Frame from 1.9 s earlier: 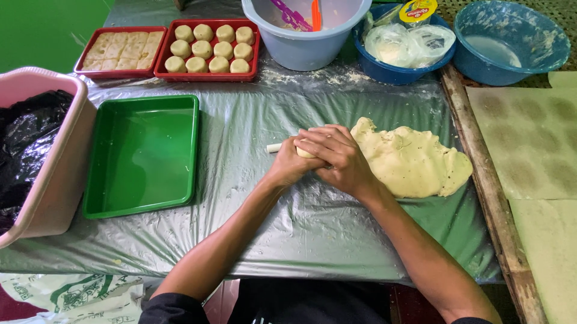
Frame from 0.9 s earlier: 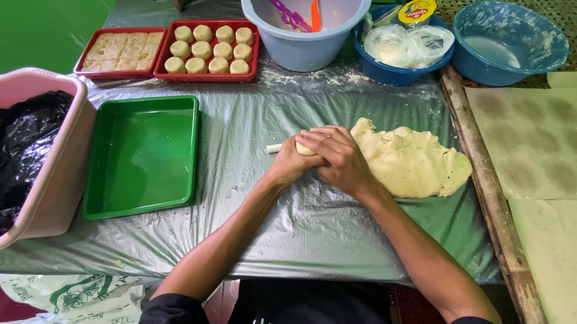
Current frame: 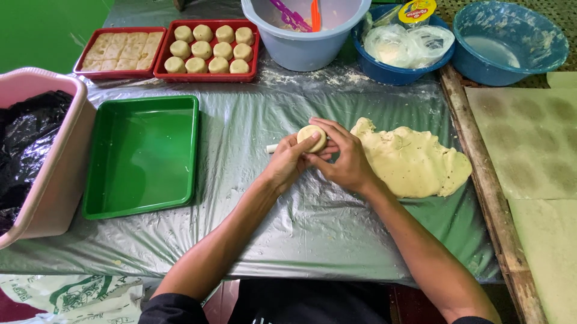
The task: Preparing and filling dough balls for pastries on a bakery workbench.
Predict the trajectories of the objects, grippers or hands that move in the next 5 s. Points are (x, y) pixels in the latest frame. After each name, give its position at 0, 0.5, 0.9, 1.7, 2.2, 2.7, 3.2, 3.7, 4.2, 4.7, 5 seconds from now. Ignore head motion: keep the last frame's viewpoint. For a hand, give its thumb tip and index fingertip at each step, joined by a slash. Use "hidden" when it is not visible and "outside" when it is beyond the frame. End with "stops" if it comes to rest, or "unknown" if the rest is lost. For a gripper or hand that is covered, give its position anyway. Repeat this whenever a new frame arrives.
smooth round dough puck: (311, 139) (324, 151) (323, 152) (325, 153) (314, 138) (315, 140) (313, 139) (314, 140) (314, 138) (323, 137) (315, 135)
left hand: (322, 130)/(324, 136) (333, 151)/(328, 153) (328, 148)/(316, 131) (329, 146)/(319, 127) (316, 131)/(307, 119) (331, 144)/(315, 121) (329, 140)/(315, 121) (331, 143)/(322, 133) (330, 137)/(323, 135) (328, 137)/(325, 138) (318, 133)/(315, 134)
right hand: (305, 156)/(310, 123) (306, 158)/(309, 137) (310, 157)/(309, 137) (313, 159)/(310, 148) (309, 153)/(316, 125) (315, 153)/(314, 126) (315, 160)/(316, 120) (319, 157)/(314, 122) (314, 155)/(315, 124) (318, 142)/(320, 121) (312, 150)/(318, 121)

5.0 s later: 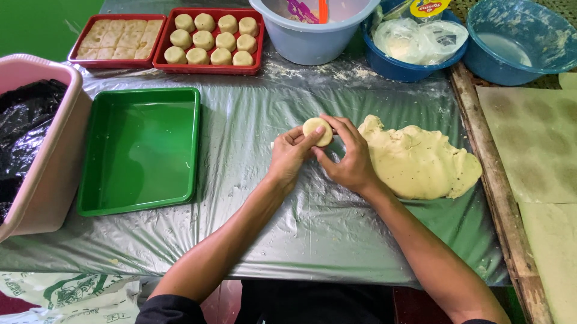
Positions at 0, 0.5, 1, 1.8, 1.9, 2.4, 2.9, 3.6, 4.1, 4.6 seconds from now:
smooth round dough puck: (317, 131) (315, 134) (317, 134) (326, 150) (328, 148) (330, 150) (333, 146) (330, 152) stops
left hand: (320, 129)/(317, 130) (325, 131)/(318, 128) (329, 137)/(318, 127) (338, 146)/(334, 142) (336, 146)/(335, 143) (338, 148)/(336, 147) (341, 153)/(331, 139) (337, 146)/(317, 122) (340, 155)/(318, 124) (338, 150)/(318, 128)
right hand: (314, 147)/(321, 117) (313, 151)/(319, 117) (317, 150)/(319, 120) (311, 158)/(311, 137) (313, 155)/(313, 137) (312, 156)/(309, 133) (314, 151)/(316, 139) (311, 161)/(311, 128) (315, 163)/(312, 138) (317, 157)/(315, 145)

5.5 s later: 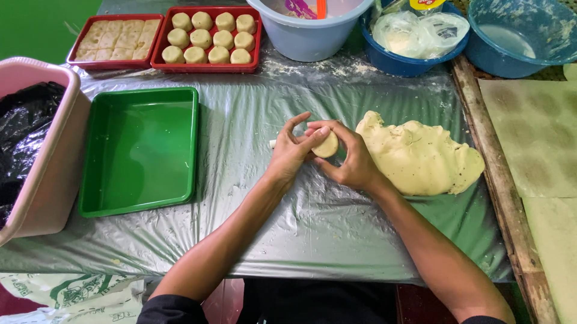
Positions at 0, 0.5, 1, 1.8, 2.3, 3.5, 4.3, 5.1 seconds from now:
smooth round dough puck: (325, 143) (317, 141) (319, 140) (322, 132) (322, 135) (196, 120) (113, 115) (131, 116)
green plastic tray: (141, 150) (141, 150) (141, 150) (141, 150) (141, 150) (141, 150) (141, 150) (137, 164)
left hand: (325, 131)/(306, 116) (328, 139)/(305, 118) (329, 142)/(303, 118) (315, 115)/(326, 126) (314, 123)/(321, 128) (348, 237)/(350, 230) (346, 235)/(350, 224) (345, 236)/(345, 232)
right hand: (314, 161)/(309, 130) (311, 162)/(305, 126) (317, 153)/(312, 125) (308, 148)/(315, 115) (307, 156)/(313, 116) (196, 134)/(188, 120) (121, 125)/(121, 102) (204, 113)/(201, 100)

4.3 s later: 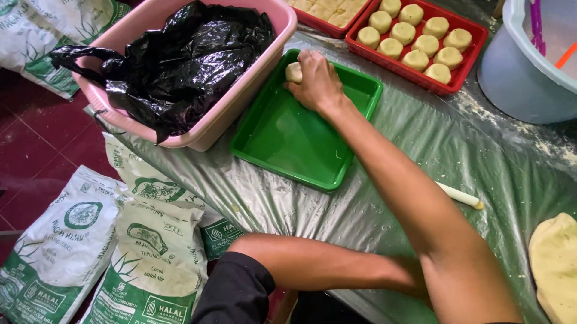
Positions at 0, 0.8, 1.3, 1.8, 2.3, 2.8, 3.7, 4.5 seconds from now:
smooth round dough puck: (294, 73) (312, 82) stops
green plastic tray: (307, 121) (302, 130) (296, 133) (315, 128) stops
large slab of yellow dough: (557, 268) (557, 268) (557, 268) (557, 268) (557, 268) outside outside outside
left hand: (465, 313)/(465, 300) (479, 321)/(474, 313) (480, 319)/(474, 315) (481, 318)/(480, 313) (515, 302)/(516, 294) (565, 195)/(560, 207) (570, 210)/(568, 200) outside
right hand: (290, 83)/(303, 63) (372, 109)/(373, 95) (371, 109)/(370, 109) (421, 134)/(423, 126) outside (519, 197)/(541, 199) outside outside

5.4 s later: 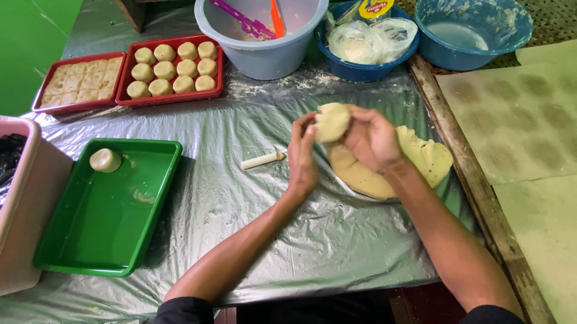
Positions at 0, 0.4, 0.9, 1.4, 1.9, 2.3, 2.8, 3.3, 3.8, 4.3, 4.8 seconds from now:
small lump of dough: (332, 122) (299, 132) (305, 141) (310, 143) (318, 147) (317, 151) (311, 147) (310, 148) (319, 148) (322, 147) (326, 148)
left hand: (312, 127)/(317, 114) (320, 120)/(319, 111) (315, 119)/(323, 142) (332, 131)/(322, 155) (333, 142)/(328, 161) (319, 132)/(329, 140) (320, 125)/(327, 130) (319, 123)/(321, 144) (312, 120)/(322, 156) (304, 121)/(333, 149) (319, 117)/(332, 151)
right hand: (353, 110)/(340, 100) (321, 137)/(313, 126) (333, 131)/(337, 132) (332, 149)/(331, 146) (338, 140)/(336, 126) (342, 128)/(344, 114) (316, 149)/(321, 126) (316, 152)/(322, 122) (323, 141)/(324, 127) (323, 151)/(315, 138) (325, 140)/(324, 132)

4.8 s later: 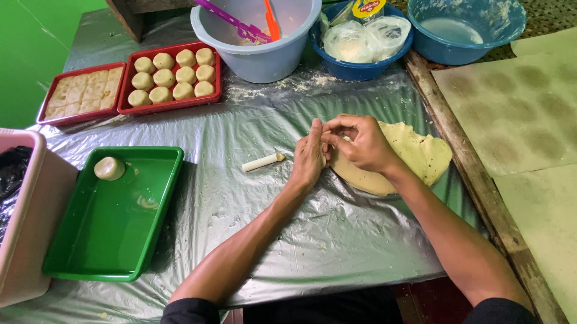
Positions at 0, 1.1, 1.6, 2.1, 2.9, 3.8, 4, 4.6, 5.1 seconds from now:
small lump of dough: (323, 148) (321, 152) hidden hidden (315, 151) (310, 146) (309, 145) (323, 139) (331, 141)
left hand: (315, 117)/(329, 150) (318, 125)/(330, 140) (306, 120)/(314, 155) (290, 123)/(341, 131) (287, 123)/(330, 117) (325, 121)/(319, 157) (326, 126)/(319, 161) (319, 121)/(315, 115) (347, 144)/(322, 114)
right hand: (321, 140)/(320, 132) (339, 140)/(342, 141) (330, 125)/(341, 129) (322, 134)/(320, 133) (305, 167)/(299, 137) (345, 119)/(330, 106) (334, 124)/(323, 119) (323, 153)/(312, 114) (322, 146)/(322, 129)

